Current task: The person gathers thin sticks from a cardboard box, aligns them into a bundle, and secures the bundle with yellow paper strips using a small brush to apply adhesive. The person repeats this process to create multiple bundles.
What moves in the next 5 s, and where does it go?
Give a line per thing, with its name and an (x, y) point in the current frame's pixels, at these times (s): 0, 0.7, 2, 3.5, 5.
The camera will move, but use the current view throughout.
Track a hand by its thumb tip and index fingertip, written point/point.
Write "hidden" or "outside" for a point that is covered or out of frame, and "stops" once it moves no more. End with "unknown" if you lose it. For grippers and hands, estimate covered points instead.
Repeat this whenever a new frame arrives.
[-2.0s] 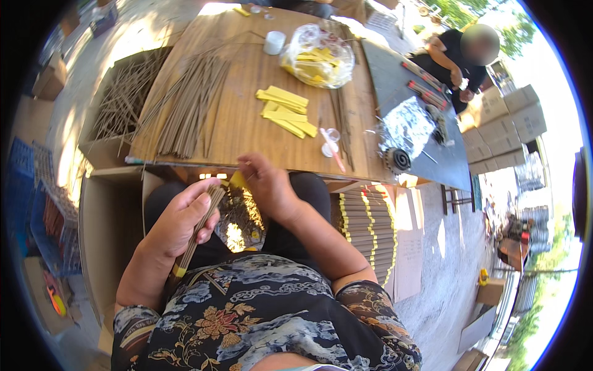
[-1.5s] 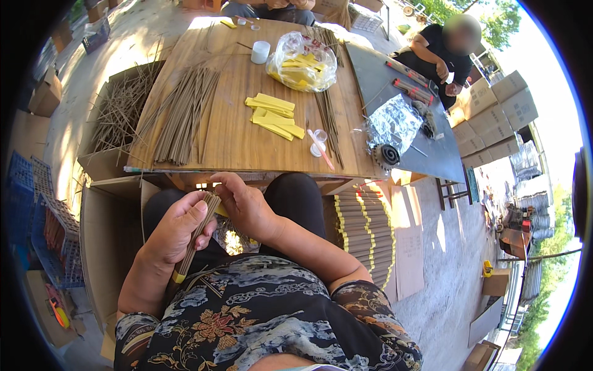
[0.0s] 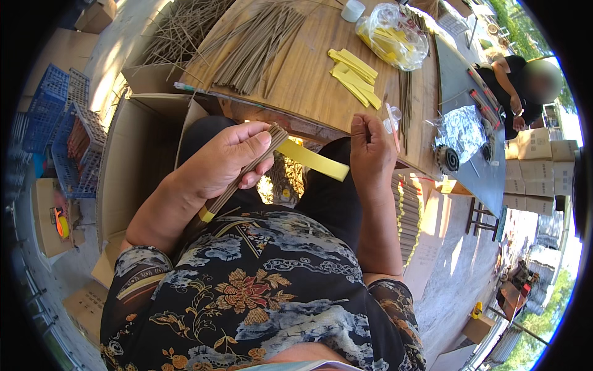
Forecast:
bundle of thin brown sticks: (233, 185) (229, 189) (259, 177) (269, 175) (282, 202)
yellow paper strip: (312, 160) (296, 146) (287, 143) (291, 146) (295, 155)
left hand: (270, 134)/(283, 142) (272, 134)/(286, 138) (276, 143)/(289, 139) (281, 145)/(293, 136) (306, 173)/(301, 139)
right hand: (350, 122)/(354, 121) (309, 151)/(301, 156) (288, 151)/(290, 162) (297, 149)/(312, 146) (311, 185)/(306, 174)

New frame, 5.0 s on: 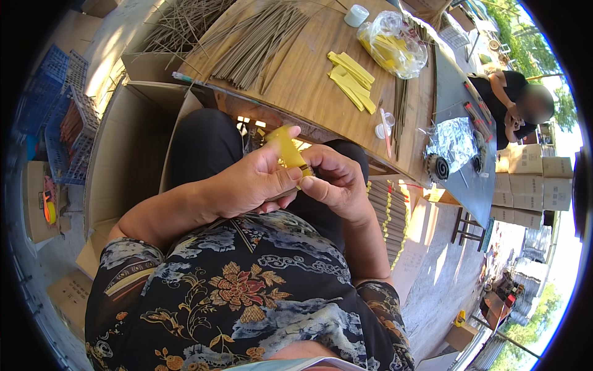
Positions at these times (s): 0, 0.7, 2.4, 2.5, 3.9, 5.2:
bundle of thin brown sticks: (273, 198) (270, 203) (250, 192) (250, 192) (278, 206) (342, 189)
yellow paper strip: (289, 151) (302, 173) (299, 161) (299, 161) (306, 179) (348, 174)
left hand: (300, 169)/(296, 137) (304, 176)/(322, 152) (293, 149)/(305, 152) (293, 149)/(304, 152) (302, 176)/(309, 172) (354, 177)/(344, 192)
right hand: (304, 182)/(299, 172) (309, 189)/(306, 178) (301, 160)/(307, 163) (301, 159)/(308, 162) (307, 193)/(314, 184) (334, 198)/(355, 153)

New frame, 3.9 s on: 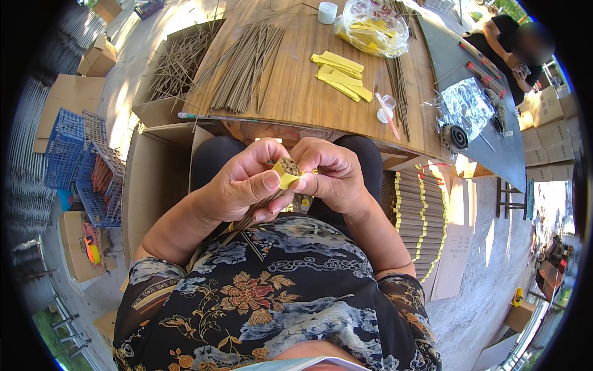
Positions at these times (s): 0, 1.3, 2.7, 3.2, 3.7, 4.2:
bundle of thin brown sticks: (259, 204) (311, 176) (276, 145) (263, 141) stops
yellow paper strip: (285, 176) (317, 161) (290, 89) (268, 77) (266, 80) (265, 88)
flat pale pink glue applicator: (387, 115) (387, 115) (318, 112) (282, 102) (283, 100) (288, 104)
left hand: (271, 173)/(287, 169) (312, 161)/(323, 179) (271, 84)/(300, 86) (254, 75)/(287, 76) (251, 79)/(283, 77) (248, 88)/(287, 83)
right hand: (292, 189)/(300, 180) (311, 187)/(321, 139) (331, 143)/(321, 128) (302, 142)/(302, 112) (305, 143)/(304, 113) (312, 141)/(303, 119)

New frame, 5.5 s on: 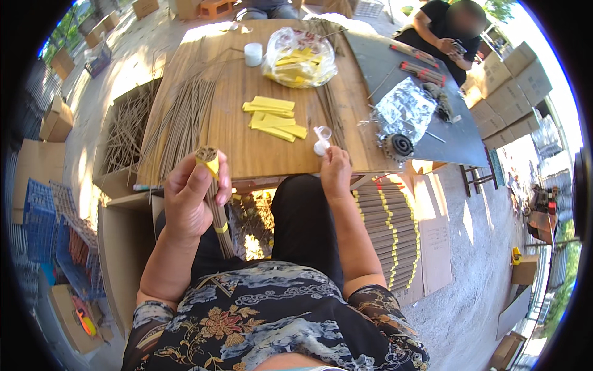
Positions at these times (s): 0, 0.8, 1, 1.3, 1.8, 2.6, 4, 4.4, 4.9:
bundle of thin brown sticks: (216, 206) (213, 215) (216, 210) (210, 207) (216, 198) (217, 195) (206, 186) (196, 185) (198, 189)
yellow paper strip: (210, 165) (189, 185) (187, 183) (178, 174) (182, 171) (193, 170) (172, 148) (139, 132) (137, 113)
left hand: (197, 167)/(222, 157) (186, 190)/(208, 184) (196, 180)/(206, 179) (193, 167)/(201, 176) (195, 156)/(204, 169) (204, 154)/(210, 165) (183, 140)/(199, 143) (152, 112)/(159, 130) (150, 111)/(170, 123)
right hand: (328, 153)/(329, 152) (210, 230)/(204, 207) (212, 216)/(212, 176) (204, 223)/(204, 205) (209, 202)/(211, 181) (204, 201)/(203, 190) (197, 197)/(198, 198) (201, 213)/(209, 187) (198, 207)/(208, 207)

